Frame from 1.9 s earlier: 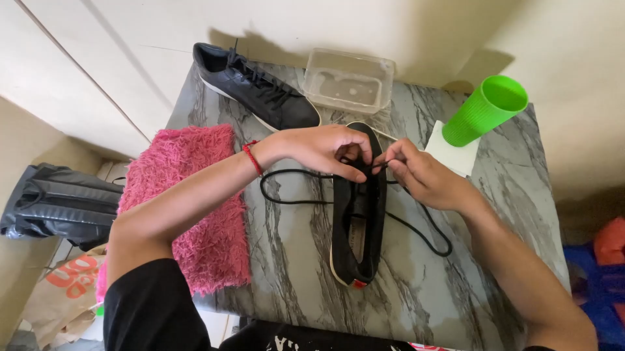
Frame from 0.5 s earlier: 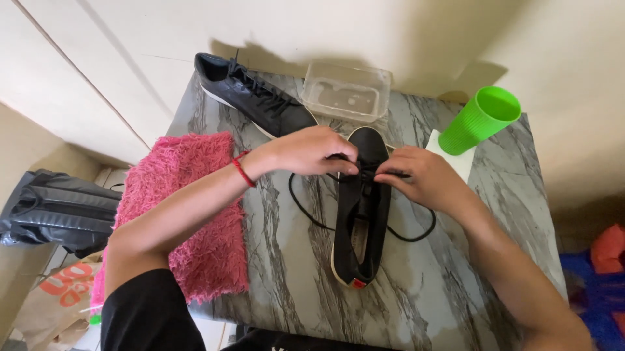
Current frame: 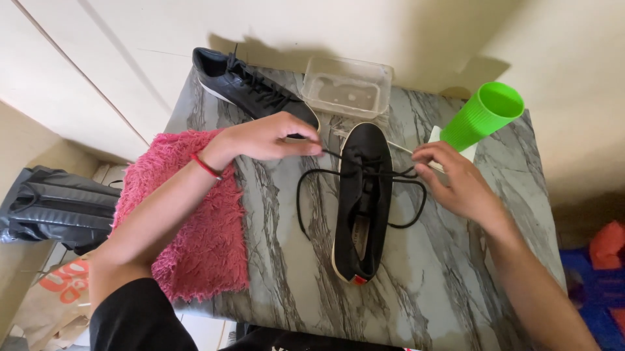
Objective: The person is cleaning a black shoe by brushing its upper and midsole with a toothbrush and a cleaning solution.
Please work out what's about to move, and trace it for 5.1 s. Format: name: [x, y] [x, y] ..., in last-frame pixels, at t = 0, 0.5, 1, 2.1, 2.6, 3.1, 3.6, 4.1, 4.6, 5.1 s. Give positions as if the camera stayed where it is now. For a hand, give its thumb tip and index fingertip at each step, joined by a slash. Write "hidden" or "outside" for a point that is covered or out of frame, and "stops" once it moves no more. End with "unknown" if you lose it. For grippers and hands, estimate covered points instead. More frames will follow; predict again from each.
black sneaker with red heel tab: [362, 203] [363, 207] [368, 202] [360, 202] [356, 195] stops
black shoelace: [365, 171] [370, 175] [373, 167] [364, 167] [363, 161] [352, 160] [358, 160] [385, 172] [365, 166] [370, 162]
left hand: [319, 151]/[328, 158] [370, 171]/[365, 169] [298, 147]/[296, 152] [361, 164]/[356, 158] [296, 146]/[297, 148] [287, 149]/[288, 145] [367, 184]/[352, 157] [342, 178]/[345, 163] [366, 170]/[359, 164] [357, 169]/[353, 165]
right hand: [418, 168]/[416, 162] [375, 175]/[383, 171] [448, 170]/[450, 168] [372, 170]/[380, 168] [427, 164]/[431, 166] [440, 163]/[437, 158] [360, 165]/[361, 159] [443, 147]/[446, 144] [359, 180]/[364, 157] [379, 179]/[381, 167]

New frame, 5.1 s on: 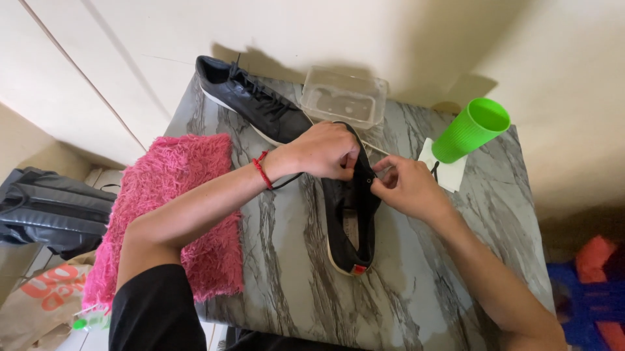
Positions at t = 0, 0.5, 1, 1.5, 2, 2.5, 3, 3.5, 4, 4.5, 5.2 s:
left hand: [353, 174]/[348, 170] [360, 178]/[360, 168] [360, 178]/[358, 170] [361, 173]/[359, 171] [364, 173]/[357, 171] [364, 174]/[358, 171] [360, 175]/[359, 169] [365, 177]/[359, 174] [363, 177]/[359, 174] [370, 179]/[357, 181] [365, 180]/[361, 163]
right hand: [373, 185]/[376, 174] [372, 172]/[367, 165] [375, 173]/[367, 170] [367, 175]/[377, 174] [376, 169]/[373, 163] [373, 170]/[369, 167] [373, 171]/[368, 167] [377, 182]/[380, 177] [382, 179]/[376, 177] [381, 172]/[377, 169] [378, 173]/[378, 171]

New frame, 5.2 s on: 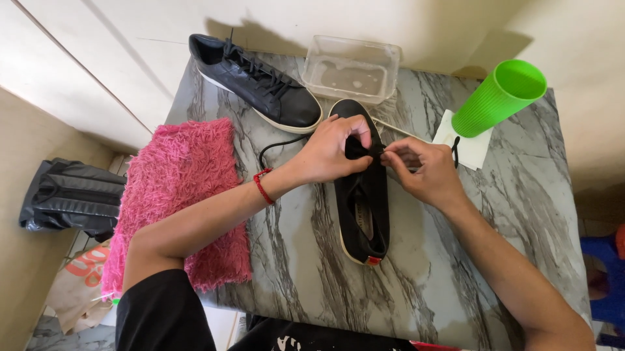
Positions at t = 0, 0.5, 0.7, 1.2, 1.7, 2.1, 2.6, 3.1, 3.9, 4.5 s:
black sneaker with red heel tab: [361, 183] [362, 184] [361, 184] [363, 185] [362, 184] [360, 183] [360, 183] [360, 183] [361, 198] [355, 211]
black shoelace: [378, 152] [380, 152] [382, 152] [386, 153] [383, 151] [360, 144] [360, 141] [359, 141] [363, 150] [365, 159]
left hand: [371, 163]/[367, 145] [373, 158]/[372, 150] [373, 160]/[376, 147] [378, 157]/[376, 151] [373, 148]/[376, 148] [340, 137]/[343, 142] [354, 151]/[353, 141] [360, 142]/[359, 138] [354, 161]/[342, 149] [360, 140]/[365, 138]
right hand: [386, 154]/[386, 152] [383, 154]/[384, 153] [389, 154]/[388, 153] [395, 154]/[393, 150] [392, 155]/[388, 151] [387, 161]/[376, 151] [393, 168]/[381, 143] [362, 141]/[363, 135] [368, 153]/[388, 150] [387, 149]/[381, 154]

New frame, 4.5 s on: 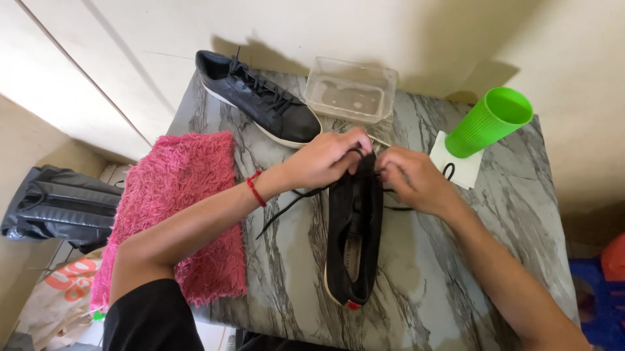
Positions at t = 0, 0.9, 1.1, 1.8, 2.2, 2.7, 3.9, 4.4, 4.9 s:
left hand: [361, 155]/[365, 154] [351, 155]/[362, 157] [356, 153]/[358, 154] [359, 179]/[361, 172] [316, 157]/[318, 159] [350, 169]/[350, 161] [247, 147]/[247, 149] [361, 172]/[354, 165] [301, 162]/[293, 159]
right hand: [386, 165]/[380, 170] [385, 173]/[374, 156] [385, 169]/[379, 168] [369, 183]/[376, 179] [426, 166]/[426, 170] [378, 178]/[374, 160] [474, 184]/[474, 179] [367, 177]/[371, 173] [432, 182]/[436, 181]

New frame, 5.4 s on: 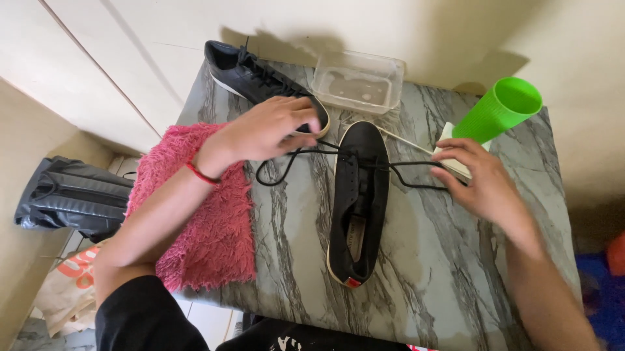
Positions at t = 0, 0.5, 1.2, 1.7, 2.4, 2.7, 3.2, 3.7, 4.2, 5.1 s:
black shoelace: [363, 161] [355, 168] [346, 162] [349, 159] [348, 158] [359, 159] [374, 164] [386, 174] [389, 173] [383, 162]
left hand: [316, 148]/[313, 140] [357, 185]/[341, 164] [346, 165]/[336, 167] [348, 164]/[336, 167] [347, 161]/[341, 167] [353, 159]/[338, 170] [371, 164]/[376, 160] [377, 185]/[377, 172] [385, 186]/[383, 175] [368, 164]/[362, 161]
right hand: [434, 175]/[432, 160] [358, 167]/[362, 161] [347, 165]/[352, 164] [351, 168]/[354, 167] [346, 166]/[354, 167] [363, 169]/[368, 164] [381, 175]/[374, 175] [391, 186]/[397, 181] [394, 181]/[402, 185] [401, 170]/[400, 170]

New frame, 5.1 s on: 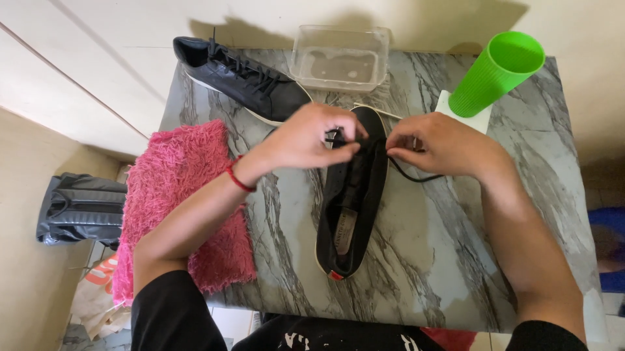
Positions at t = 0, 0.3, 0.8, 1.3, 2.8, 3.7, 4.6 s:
black shoelace: [371, 146] [360, 152] [366, 154] [361, 148] [271, 155] stops
left hand: [354, 152]/[346, 149] [332, 142]/[355, 136] [317, 143]/[321, 137] [213, 84]/[215, 78] [328, 180]/[315, 175] [352, 196]/[381, 141] [364, 194]/[377, 173]
right hand: [391, 152]/[390, 152] [383, 153]/[380, 140] [404, 160]/[399, 151] [498, 143]/[489, 107] [404, 184]/[395, 189] [366, 214]/[363, 169] [377, 184]/[356, 152]

